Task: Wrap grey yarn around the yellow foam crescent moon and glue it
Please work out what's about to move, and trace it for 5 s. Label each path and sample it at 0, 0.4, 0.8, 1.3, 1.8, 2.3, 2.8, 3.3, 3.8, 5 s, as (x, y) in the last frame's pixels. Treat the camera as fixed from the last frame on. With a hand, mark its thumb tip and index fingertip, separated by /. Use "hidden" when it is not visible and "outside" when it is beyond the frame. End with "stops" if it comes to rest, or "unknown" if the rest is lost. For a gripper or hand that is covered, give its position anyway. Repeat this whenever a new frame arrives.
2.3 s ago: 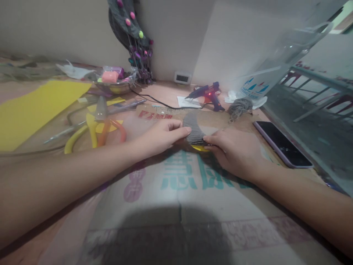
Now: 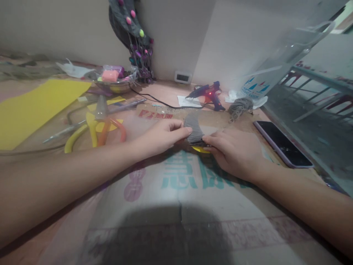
yellow crescent moon partly wrapped in grey yarn: (195, 133) (195, 134) (195, 133) (193, 125) (195, 126) (197, 125) (187, 134) (185, 137) stops
small metal thread snips: (204, 144) (203, 144) (212, 142) (225, 136) (231, 135) (231, 135) (222, 137) (212, 138) (208, 142) (207, 144)
left hand: (193, 130)/(182, 141) (193, 131)/(182, 142) (193, 129)/(181, 140) (190, 122)/(183, 134) (197, 135)/(189, 144) (193, 126)/(187, 140) (195, 129)/(189, 135) (193, 131)/(191, 133) (192, 135)/(192, 137) (192, 135)/(194, 137)
right hand: (208, 144)/(203, 141) (210, 144)/(203, 142) (211, 143)/(208, 140) (212, 137)/(212, 129) (216, 131)/(216, 136) (217, 130)/(218, 135) (212, 143)/(212, 131) (211, 141)/(204, 133) (205, 145)/(202, 139) (206, 146)/(202, 143)

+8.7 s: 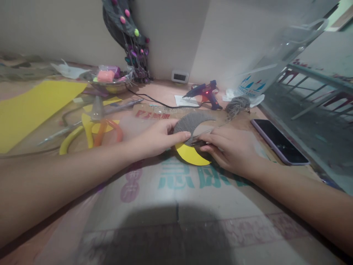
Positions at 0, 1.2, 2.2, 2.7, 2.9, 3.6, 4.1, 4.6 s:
small metal thread snips: (204, 143) (206, 140) (213, 144) (215, 143) (215, 144) (206, 136) (204, 140) (203, 139)
left hand: (193, 136)/(194, 138) (193, 135)/(195, 137) (198, 142)/(197, 140) (196, 139)/(192, 142) (196, 143)/(193, 143) (190, 137)/(191, 137) stops
right hand: (202, 147)/(198, 141) (203, 144)/(199, 141) (196, 144)/(197, 149) (197, 143)/(197, 148) (197, 144)/(198, 150) (210, 136)/(199, 128) (206, 143)/(198, 136) (205, 143)/(198, 136)

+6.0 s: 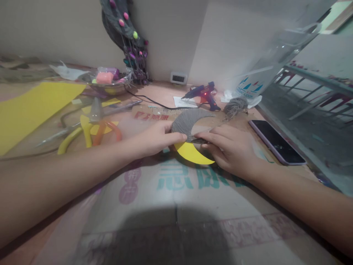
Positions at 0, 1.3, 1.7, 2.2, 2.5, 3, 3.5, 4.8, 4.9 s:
yellow crescent moon partly wrapped in grey yarn: (181, 138) (181, 138) (182, 138) (181, 137) (181, 137) (181, 138) (183, 138) (197, 138) (174, 130)
small metal thread snips: (201, 141) (203, 141) (203, 142) (202, 141) (202, 141) (204, 140) (203, 140) (203, 164) (201, 164)
left hand: (187, 138)/(187, 141) (187, 138)/(189, 140) (188, 138)/(188, 141) (188, 138)/(186, 141) (188, 139)/(187, 141) (188, 139)/(188, 141) (189, 139)/(188, 142) (194, 138)/(188, 124) (196, 140)/(192, 124)
right hand: (203, 143)/(196, 137) (204, 145)/(197, 137) (202, 145)/(195, 137) (202, 144)/(196, 137) (201, 143)/(195, 136) (206, 143)/(198, 136) (205, 144)/(197, 136) (207, 149)/(201, 152) (205, 151)/(198, 152)

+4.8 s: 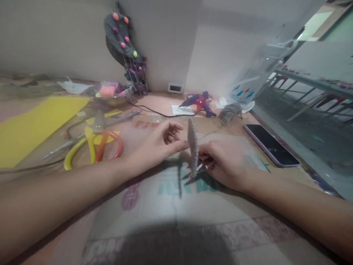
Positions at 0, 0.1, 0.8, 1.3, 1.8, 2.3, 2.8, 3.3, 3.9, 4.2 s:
yellow crescent moon partly wrapped in grey yarn: (193, 144) (171, 138) (186, 139) (190, 138) (190, 141) (188, 144) (189, 145) stops
small metal thread snips: (200, 169) (198, 169) (209, 147) (214, 145) (207, 142) (204, 148) stops
left hand: (189, 145)/(184, 132) (191, 147)/(188, 132) (190, 153)/(181, 160) (185, 147)/(176, 157) (185, 139)/(173, 153) (185, 141)/(173, 154) (187, 143)/(174, 156) stops
right hand: (203, 155)/(197, 157) (201, 156)/(194, 158) (194, 148)/(200, 158) (197, 145)/(208, 157) (199, 145)/(202, 144) (200, 152)/(194, 144) (199, 151)/(197, 149) stops

